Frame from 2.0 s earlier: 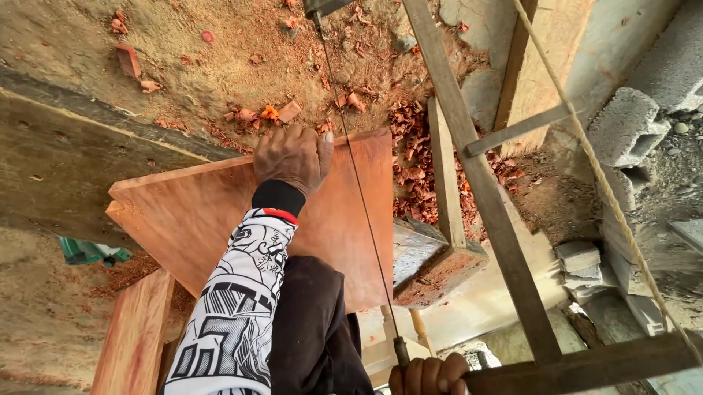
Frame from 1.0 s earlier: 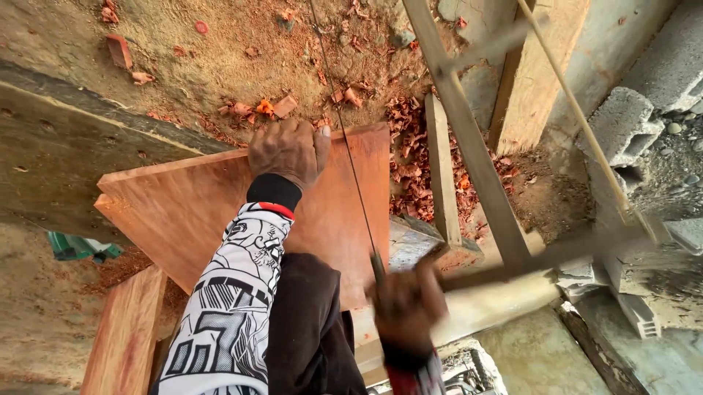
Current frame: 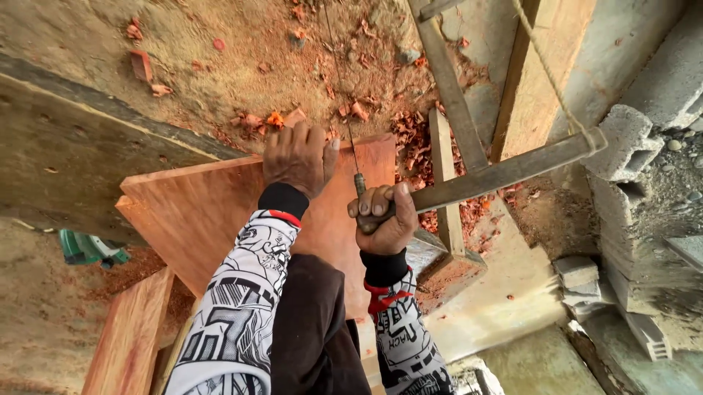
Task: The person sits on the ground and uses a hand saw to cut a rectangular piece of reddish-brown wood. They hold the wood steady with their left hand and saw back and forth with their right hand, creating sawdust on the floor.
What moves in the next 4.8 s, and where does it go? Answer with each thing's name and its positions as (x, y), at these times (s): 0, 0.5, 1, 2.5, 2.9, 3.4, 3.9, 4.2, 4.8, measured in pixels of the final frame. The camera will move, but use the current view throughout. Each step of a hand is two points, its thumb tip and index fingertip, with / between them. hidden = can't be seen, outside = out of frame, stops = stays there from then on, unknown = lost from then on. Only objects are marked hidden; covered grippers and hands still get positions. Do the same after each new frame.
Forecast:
wooden frame bow saw: (433, 38) (456, 113) (424, 28) (460, 148) (428, 41) (432, 38) (466, 165) (429, 34) (425, 45)
left hand: (337, 143)/(318, 146) (334, 156)/(319, 144) stops
right hand: (406, 187)/(391, 201) (435, 299)/(425, 323) (411, 208)/(393, 225) (441, 338)/(422, 355) (413, 217)/(394, 240) (407, 205)/(391, 221) (432, 351)/(420, 366) (408, 213)/(393, 234) (414, 224)/(396, 242)

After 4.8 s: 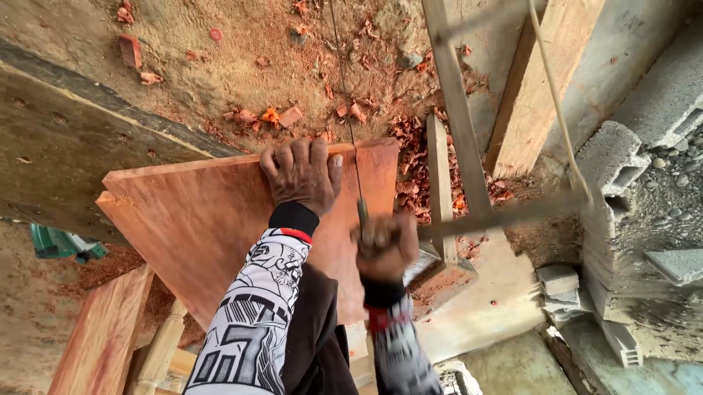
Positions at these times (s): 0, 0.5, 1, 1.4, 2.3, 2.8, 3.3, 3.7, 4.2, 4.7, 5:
wooden frame bow saw: (442, 44) (462, 118) (451, 75) (440, 61) (481, 155) (481, 151) (438, 70) (486, 145) (487, 152) (474, 127) (438, 70)
right hand: (417, 229)/(397, 246) (425, 299)/(408, 316) (433, 270)/(414, 293) (428, 243)/(409, 262) (483, 383)/outside (492, 383)/outside (489, 241)/(424, 233) outside outside outside/(475, 382) (483, 267)/(416, 257)

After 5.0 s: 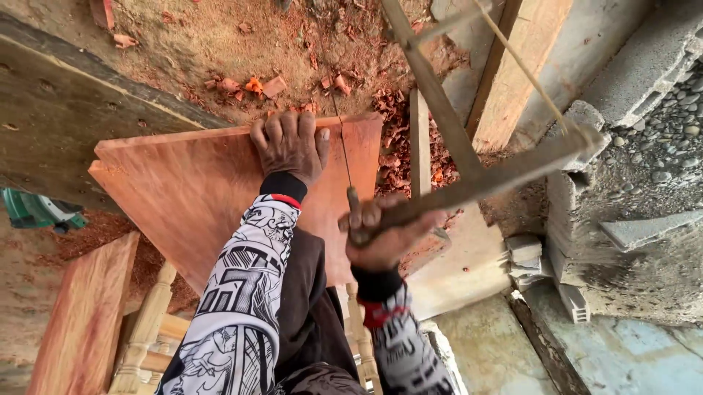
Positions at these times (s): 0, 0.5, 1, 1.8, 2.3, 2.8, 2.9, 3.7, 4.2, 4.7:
wooden frame bow saw: (414, 53) (426, 71) (441, 100) (419, 59) (412, 41) (427, 82) (458, 124) (415, 58) (407, 58) (424, 89)
left hand: (325, 126)/(308, 114) (324, 124)/(307, 113) (324, 124)/(308, 113) (325, 127)/(308, 115) (321, 133)/(304, 113) (295, 135)/(265, 108) (295, 136)/(264, 110) (296, 134)/(266, 110) (294, 135)/(263, 111) (298, 141)/(267, 115)
right hand: (448, 230)/(392, 223) (454, 273)/(396, 262) (457, 309)/(412, 306) (456, 264)/(402, 253) (438, 210)/(386, 200) (464, 275)/(428, 288) (506, 343)/(463, 360) (465, 215)/(418, 226) (457, 207)/(414, 214) (481, 247)/(429, 246)

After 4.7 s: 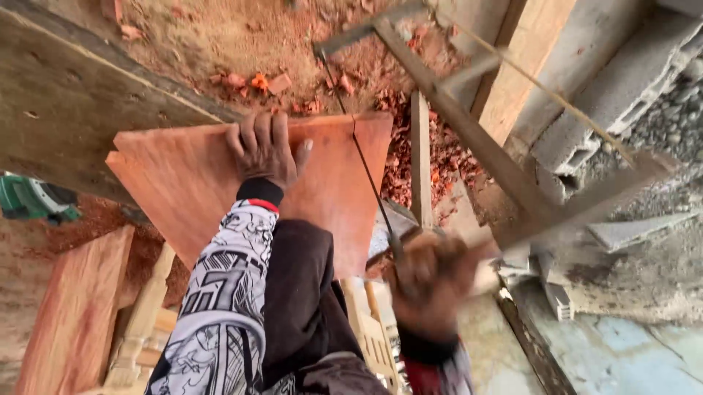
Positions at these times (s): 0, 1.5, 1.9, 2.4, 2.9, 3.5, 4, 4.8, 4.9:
wooden frame bow saw: (438, 94) (552, 173) (566, 203) (535, 251) (540, 270) (530, 263) (522, 265) (488, 222) (487, 216)
wide reddish-brown wooden board: (268, 192) (279, 216) (282, 215) (288, 214) (285, 213) (249, 209) (308, 212) (325, 221) (324, 213)
left hand: (309, 139)/(280, 114) (306, 139)/(279, 115) (305, 137)/(278, 114) (306, 143)/(279, 114) (297, 147)/(271, 117) (149, 151)/(108, 136) (239, 172)/(192, 155) (250, 178)/(205, 147) (250, 179)/(207, 149)
right hand: (487, 242)/(440, 241) (453, 355)/(454, 351) (446, 347)/(444, 345) (410, 389)/(413, 386) outside outside outside outside outside

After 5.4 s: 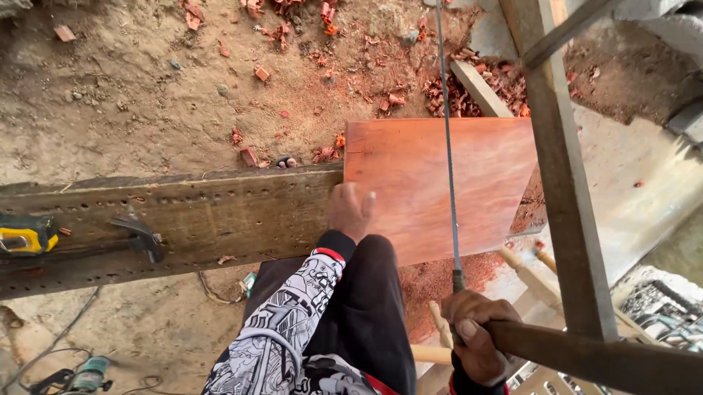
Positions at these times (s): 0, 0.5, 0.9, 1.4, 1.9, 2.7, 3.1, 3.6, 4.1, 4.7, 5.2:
wooden frame bow saw: (542, 64) (511, 11) (446, 26) (437, 46) (449, 58) (453, 55) (448, 56) (449, 65) (438, 58) (433, 56) (430, 57)
wide reddish-brown wooden board: (434, 187) (447, 171) (447, 171) (448, 165) (449, 161) (448, 159) (448, 159) (449, 167) (448, 160) stops
left hand: (374, 196)/(352, 188) (397, 184)/(413, 156) (335, 108)/(333, 113) (353, 122)/(351, 134) (355, 121)/(356, 130) (354, 124)/(354, 131) (354, 123)/(355, 132) (352, 129)/(352, 137) (356, 122)/(355, 132) (355, 121)/(355, 131) (350, 123)/(349, 135)
right hand: (468, 327)/(474, 322) (458, 246)/(462, 239) (426, 185)/(424, 190) (427, 155)/(426, 161) (450, 188)/(446, 197) (476, 186)/(462, 194) (462, 184)/(450, 191) (475, 191)/(458, 198) (449, 176)/(437, 185) (437, 174)/(425, 182) (429, 175)/(418, 183)

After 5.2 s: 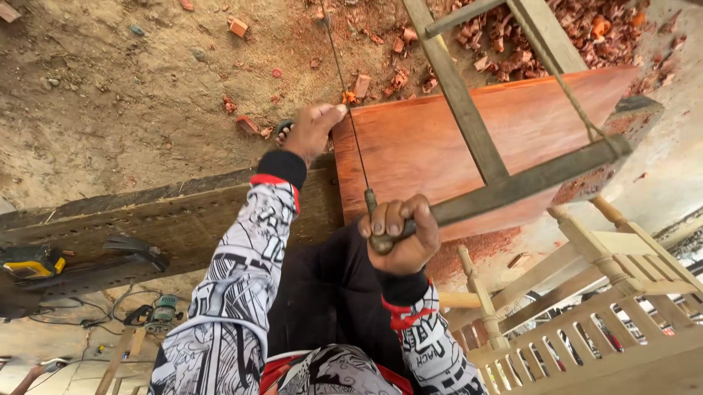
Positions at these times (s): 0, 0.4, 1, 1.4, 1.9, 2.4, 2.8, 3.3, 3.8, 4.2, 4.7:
wooden frame bow saw: (431, 37) (438, 32) (454, 95) (457, 104) (457, 116) (425, 24) (443, 69) (454, 95) (431, 29) (439, 58) (459, 111)
left hand: (340, 112)/(343, 122) (364, 191)/(343, 149) (358, 191)/(344, 154) (359, 194)/(346, 159) (361, 193)/(348, 154) (358, 193)/(342, 151) stops
right hand: (428, 213)/(412, 223) (421, 223)/(403, 226) (445, 296)/(429, 302) (449, 305)/(434, 311) (457, 317)/(440, 327) (423, 206)/(407, 220) (434, 265)/(422, 274) (445, 303)/(431, 312) (426, 224)/(413, 241) (429, 247)/(412, 262) (450, 321)/(433, 328)

